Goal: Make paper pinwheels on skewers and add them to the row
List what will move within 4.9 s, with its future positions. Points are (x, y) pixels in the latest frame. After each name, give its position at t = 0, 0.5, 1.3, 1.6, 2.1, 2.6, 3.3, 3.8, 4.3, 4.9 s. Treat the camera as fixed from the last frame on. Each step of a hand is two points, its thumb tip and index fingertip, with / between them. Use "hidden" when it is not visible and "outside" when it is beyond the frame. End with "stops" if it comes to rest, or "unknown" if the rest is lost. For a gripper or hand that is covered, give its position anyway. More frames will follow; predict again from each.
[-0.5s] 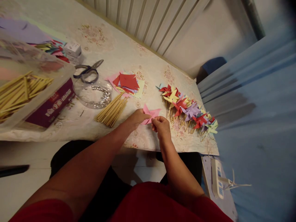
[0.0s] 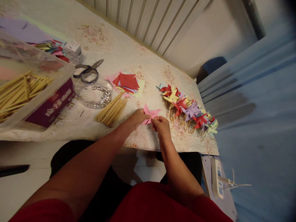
pink paper pinwheel: (151, 115) (152, 115) (152, 120) (152, 122) (155, 119) (154, 115) stops
left hand: (154, 118)/(150, 118) (153, 119)/(150, 118) (150, 123)/(149, 122) (151, 124)/(149, 125) (155, 116)/(152, 118) (155, 116)/(154, 114) (155, 115)/(154, 114) (154, 115)/(154, 115) stops
right hand: (151, 119)/(154, 121) (151, 118)/(154, 122) (157, 119)/(158, 116) (154, 123)/(157, 125) (157, 119)/(159, 121) (155, 114)/(156, 115) (153, 115)/(154, 116) (156, 118)/(158, 116) (156, 122)/(154, 118) (154, 119)/(154, 121)

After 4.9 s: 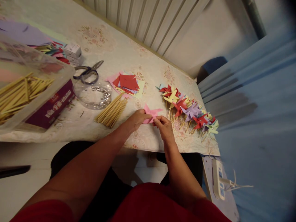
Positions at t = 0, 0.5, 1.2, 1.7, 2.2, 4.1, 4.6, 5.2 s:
pink paper pinwheel: (152, 115) (152, 115) (151, 116) (151, 116) (154, 117) hidden (145, 119) (146, 126)
right hand: (154, 119)/(154, 122) (154, 119)/(154, 122) (153, 118)/(154, 122) (153, 117)/(155, 121) (155, 118)/(156, 121) (89, 93)/(89, 91) (159, 129)/(159, 132) (164, 138)/(163, 141)

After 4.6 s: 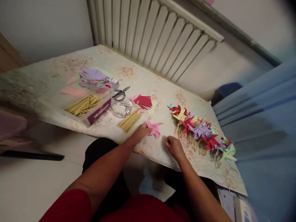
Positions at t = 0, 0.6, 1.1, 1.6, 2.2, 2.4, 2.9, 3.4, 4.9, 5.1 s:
pink paper pinwheel: (154, 129) (154, 135) stops
left hand: (154, 130)/(153, 130) (155, 136)/(153, 134) stops
right hand: (166, 141)/(165, 143) (171, 151)/(170, 154) (169, 150)/(168, 151) (168, 149)/(167, 150) (168, 148)/(167, 149) stops

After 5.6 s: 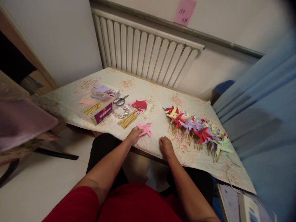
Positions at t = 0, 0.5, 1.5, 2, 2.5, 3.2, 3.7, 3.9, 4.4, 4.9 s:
pink paper pinwheel: (146, 129) (146, 129) (154, 134) (158, 138) (157, 138) (157, 138) (157, 139) (157, 138) (156, 139) (156, 141)
left hand: (146, 130)/(144, 128) (146, 130)/(145, 128) (153, 136)/(152, 136) (159, 140)/(158, 140) (161, 141)/(158, 141) (161, 141)/(158, 142) (155, 140)/(154, 144) stops
right hand: (161, 141)/(160, 143) (162, 141)/(160, 143) (168, 140)/(167, 141) (164, 141)/(163, 144) (161, 142)/(160, 145) (161, 142)/(160, 145) (160, 142)/(158, 146) (159, 141)/(158, 144) (157, 142)/(157, 144) (157, 144)/(158, 137)

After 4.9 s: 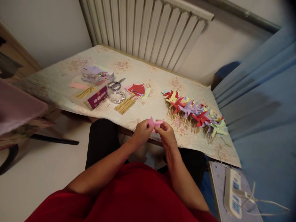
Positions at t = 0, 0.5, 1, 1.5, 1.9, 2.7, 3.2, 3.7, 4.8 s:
pink paper pinwheel: (154, 125) (155, 126) (156, 126) (156, 127) (156, 127) (155, 127) (157, 129) (167, 127) (168, 126)
left hand: (152, 126)/(151, 128) (153, 127)/(151, 128) (155, 128)/(154, 129) (157, 130)/(155, 129) (156, 129)/(154, 129) (156, 130)/(154, 130) (154, 129)/(153, 129) (129, 114)/(129, 115) (127, 109)/(128, 109)
right hand: (155, 127)/(156, 121) (155, 128)/(156, 126) (156, 128)/(157, 127) (156, 128)/(159, 130) (157, 129)/(158, 130) (155, 130)/(156, 129) (158, 129)/(163, 131) (168, 126)/(172, 128) (168, 125)/(173, 129)

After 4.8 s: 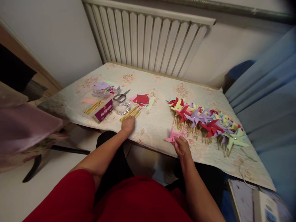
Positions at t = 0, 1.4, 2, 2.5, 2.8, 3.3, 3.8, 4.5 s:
bamboo skewer: hidden (138, 122) (139, 125) (140, 126) (138, 126) (146, 129) (143, 138) (141, 140)
left hand: (132, 120)/(133, 120) (134, 126)/(135, 125) (134, 129)/(135, 129) (136, 128)/(136, 129) (137, 124)/(136, 126) (147, 122)/(147, 126) (149, 128)/(151, 122) (147, 126)/(149, 125)

